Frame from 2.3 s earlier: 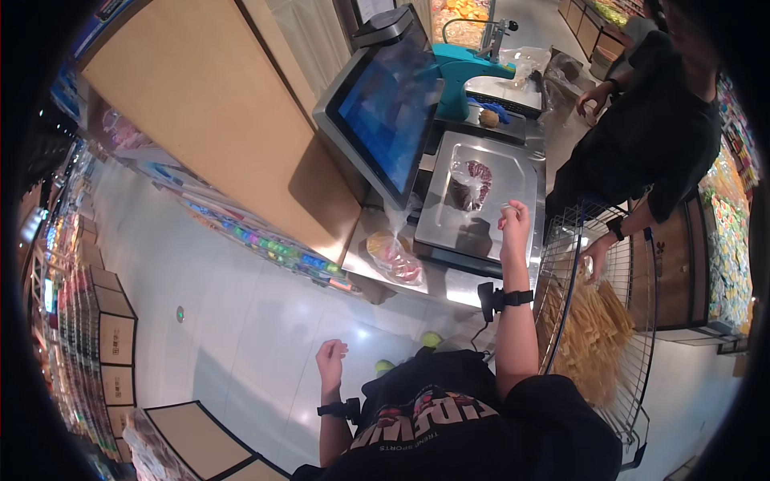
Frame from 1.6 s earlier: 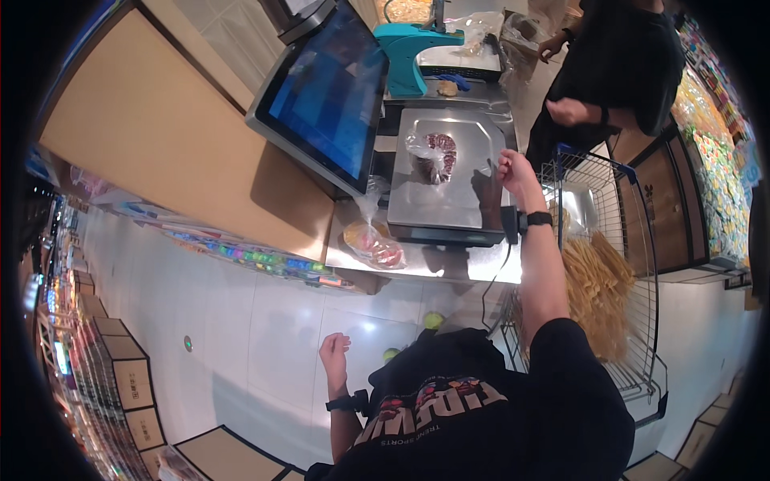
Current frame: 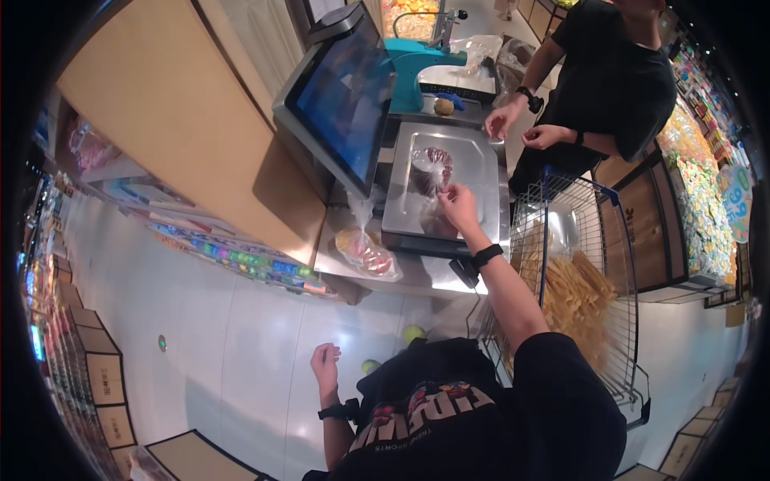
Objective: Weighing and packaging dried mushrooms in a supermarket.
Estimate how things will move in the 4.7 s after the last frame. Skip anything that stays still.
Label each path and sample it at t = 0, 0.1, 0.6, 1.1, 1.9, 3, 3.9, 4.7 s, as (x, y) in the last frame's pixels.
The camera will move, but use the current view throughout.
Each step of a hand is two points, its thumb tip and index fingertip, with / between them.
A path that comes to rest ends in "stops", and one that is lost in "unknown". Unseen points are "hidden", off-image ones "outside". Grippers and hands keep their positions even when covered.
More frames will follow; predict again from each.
left hand: (331, 346)/(333, 345) (330, 348)/(332, 348) (330, 347)/(332, 346) (331, 347)/(333, 346) (332, 349)/(333, 347) (334, 345)/(336, 344) (314, 379)/(316, 377) (205, 411)/(209, 410)
right hand: (439, 196)/(446, 194) (440, 199)/(446, 198) (442, 210)/(446, 210) (443, 215)/(447, 215) (445, 216)/(448, 215) (444, 224)/(448, 223) (429, 166)/(446, 154) (201, 352)/(198, 339)

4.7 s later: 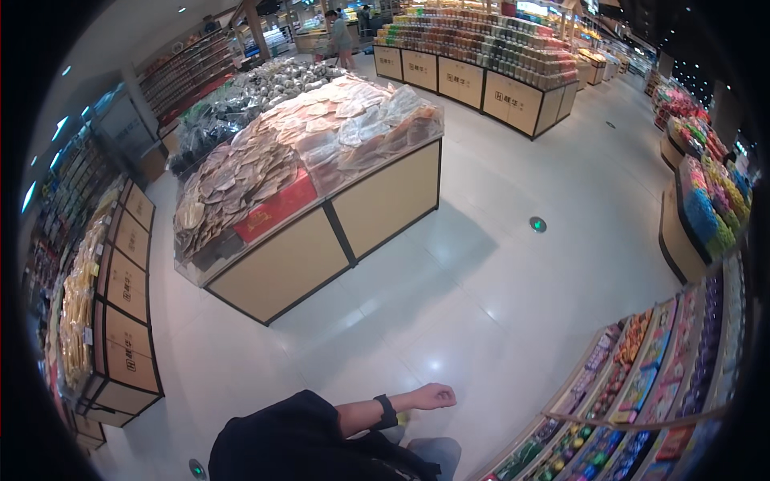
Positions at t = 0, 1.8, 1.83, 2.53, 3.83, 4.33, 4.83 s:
clear plastic bag of dark red dried goods: hidden (419, 59) (417, 58) (363, 42) (344, 35) hidden hidden
left hand: (454, 404)/(453, 402) (411, 62)/(415, 62) (408, 62)/(412, 61) (345, 64)/(346, 67) (294, 66)/(295, 68) (275, 65)/(276, 66) (264, 69)/(264, 70)
right hand: (516, 470)/(530, 469) (418, 51)/(415, 50) (415, 50)/(412, 49) (364, 38)/(363, 37) (343, 33)/(344, 31) (292, 51)/(292, 51) (269, 60)/(269, 60)

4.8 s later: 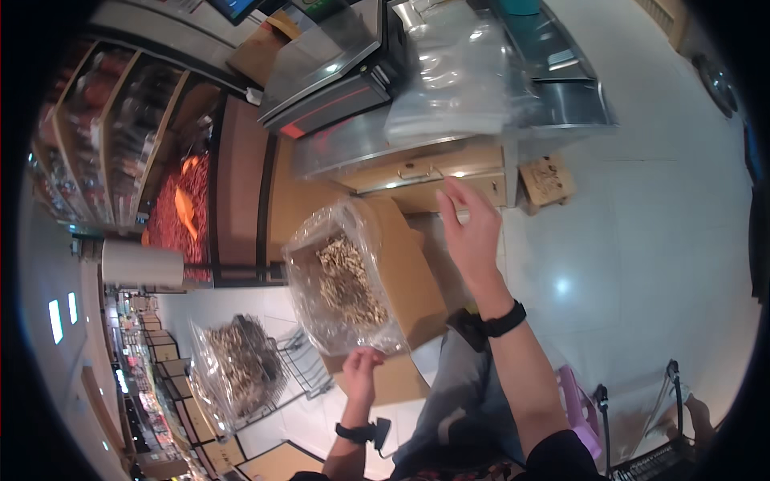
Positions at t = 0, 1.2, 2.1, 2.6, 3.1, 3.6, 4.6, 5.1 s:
left hand: (368, 350)/(374, 352) (381, 279)/(386, 283) (385, 283)/(389, 287) unknown
right hand: (444, 195)/(451, 181) (381, 90)/(383, 73) (391, 92)/(385, 77) (393, 91)/(387, 77) (392, 90)/(385, 75) (397, 101)/(382, 80) stops

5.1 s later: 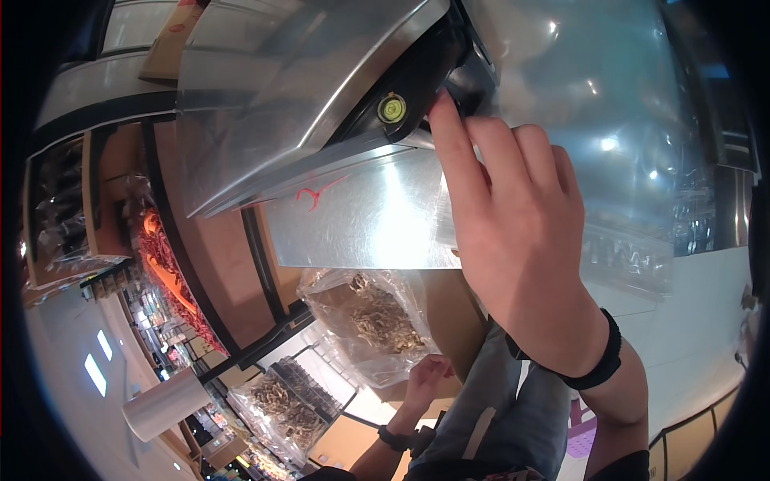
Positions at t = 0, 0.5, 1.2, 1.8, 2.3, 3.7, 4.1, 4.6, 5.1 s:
left hand: (444, 363)/(448, 362) (446, 361)/(449, 360) (444, 361)/(447, 359) (437, 374)/(438, 361) (446, 372)/(446, 358) (450, 369)/(453, 360) (451, 365)/(455, 358) (462, 358)/(464, 356) (452, 360)/(456, 356)
right hand: (482, 175)/(445, 115) (494, 169)/(450, 110) (503, 180)/(460, 115) (462, 212)/(436, 122) (475, 199)/(444, 113) (466, 197)/(449, 118) (462, 194)/(445, 124) (467, 126)/(479, 119) (482, 119)/(481, 117)

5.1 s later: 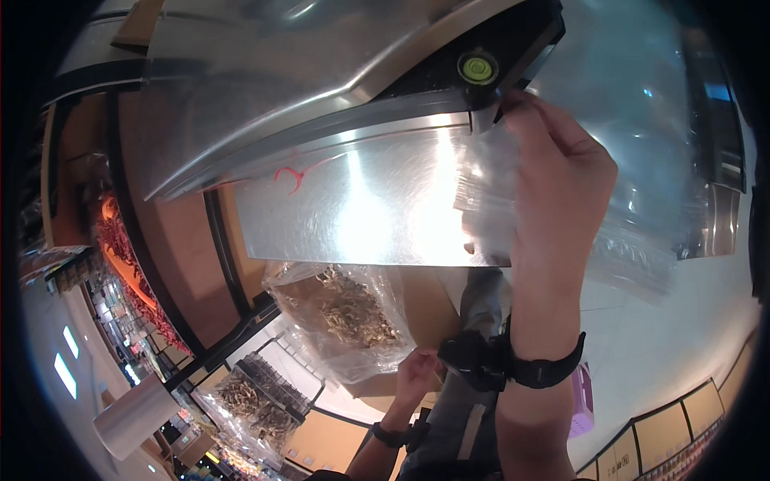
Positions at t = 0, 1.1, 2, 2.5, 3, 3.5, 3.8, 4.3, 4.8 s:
right hand: (520, 107)/(512, 105) (511, 102)/(510, 102) (513, 112)/(513, 108) (511, 101)/(503, 104) (507, 99)/(505, 101) (509, 113)/(508, 113) (510, 126)/(513, 121) (508, 108)/(506, 110) (515, 116)/(523, 113)

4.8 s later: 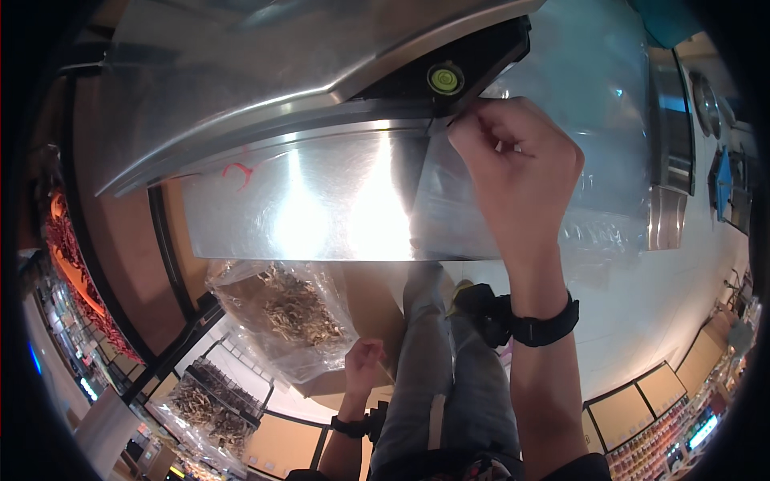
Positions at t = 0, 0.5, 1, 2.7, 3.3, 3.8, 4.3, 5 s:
right hand: (468, 121)/(476, 118) (474, 117)/(477, 119) (469, 115)/(487, 122) (464, 124)/(477, 129) (472, 102)/(480, 115) (481, 98)/(483, 106) (466, 116)/(478, 122) (470, 97)/(489, 107)

